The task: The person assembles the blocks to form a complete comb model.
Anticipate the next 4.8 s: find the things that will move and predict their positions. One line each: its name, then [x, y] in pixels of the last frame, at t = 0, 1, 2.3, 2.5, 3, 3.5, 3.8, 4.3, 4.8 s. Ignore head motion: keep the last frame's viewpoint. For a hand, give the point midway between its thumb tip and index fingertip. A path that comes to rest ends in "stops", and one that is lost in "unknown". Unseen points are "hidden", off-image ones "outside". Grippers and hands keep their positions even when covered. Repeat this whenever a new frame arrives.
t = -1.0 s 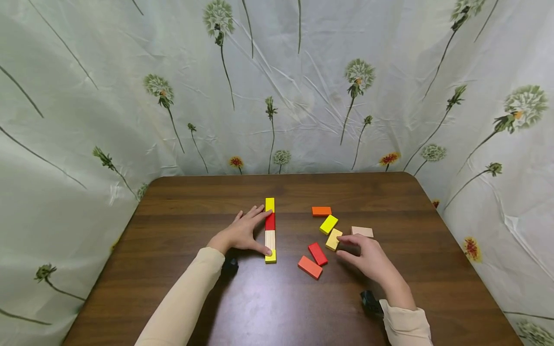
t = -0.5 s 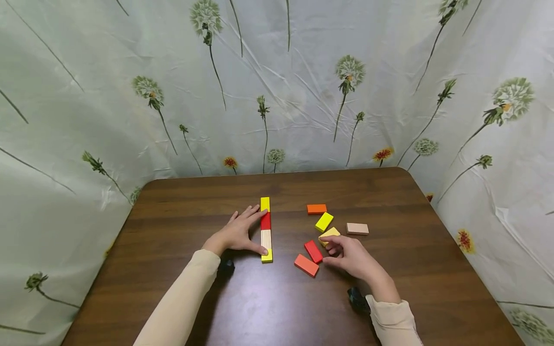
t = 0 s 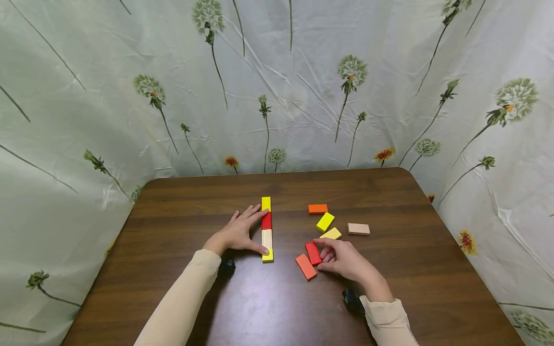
red block: [313, 253] [315, 251] [276, 272] [274, 274] [268, 274] stops
right hand: [314, 258] [315, 255] [276, 278] [273, 279] [268, 279] stops

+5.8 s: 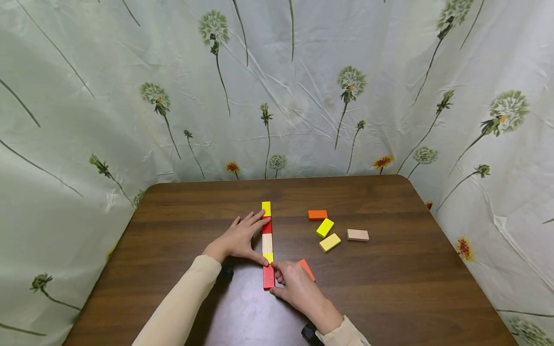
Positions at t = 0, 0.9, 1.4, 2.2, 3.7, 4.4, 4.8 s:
salmon pink block: [306, 269] [306, 269] [306, 269] [305, 273] [290, 287] [280, 298] [278, 299]
right hand: [269, 282] [278, 275] [295, 270] [302, 277] [290, 291] [279, 304] [275, 305]

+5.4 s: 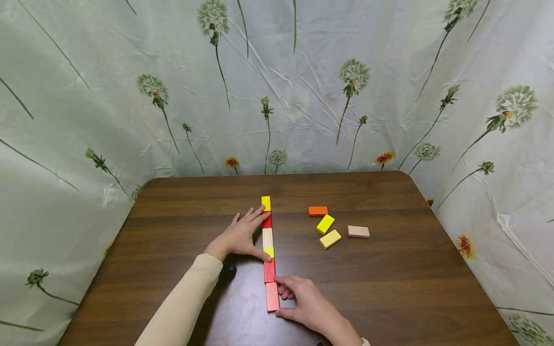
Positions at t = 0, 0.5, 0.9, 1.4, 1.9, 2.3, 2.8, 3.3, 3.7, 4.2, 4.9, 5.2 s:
right hand: [271, 301] [269, 300] [269, 300] [270, 300] [270, 301] [270, 301] [279, 290] [312, 241] [327, 216] [324, 213] [319, 210] [319, 210]

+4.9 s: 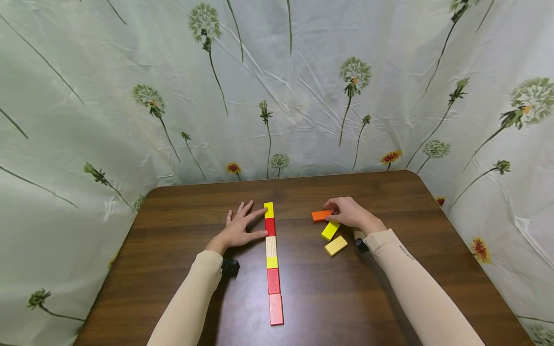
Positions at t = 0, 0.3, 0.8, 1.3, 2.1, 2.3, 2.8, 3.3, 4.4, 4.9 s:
orange block: [321, 215] [321, 213] [317, 209] [299, 204] [285, 204] stops
right hand: [323, 215] [323, 215] [320, 211] [303, 206] [288, 205] [286, 206] [284, 205] [285, 204] [309, 212] [323, 217]

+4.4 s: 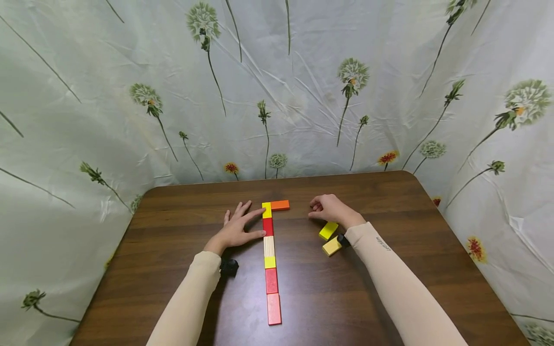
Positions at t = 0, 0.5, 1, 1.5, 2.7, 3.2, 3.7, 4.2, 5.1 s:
bright yellow block: [329, 230] [329, 230] [329, 229] [329, 229] [323, 227] [322, 225] [316, 221] [305, 218] [286, 219]
right hand: [307, 212] [320, 217] [328, 221] [329, 224] [327, 226] [326, 224] [321, 221] [310, 218] [290, 220]

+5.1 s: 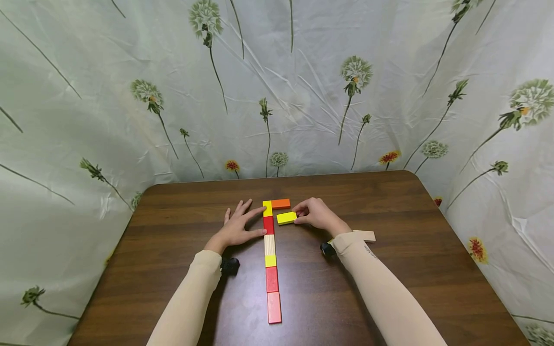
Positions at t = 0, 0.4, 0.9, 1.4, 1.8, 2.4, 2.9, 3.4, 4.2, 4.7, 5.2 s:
right hand: [291, 219] [288, 219] [287, 219] [286, 219] [288, 219] [298, 221] [308, 222] [322, 226] [333, 238] stops

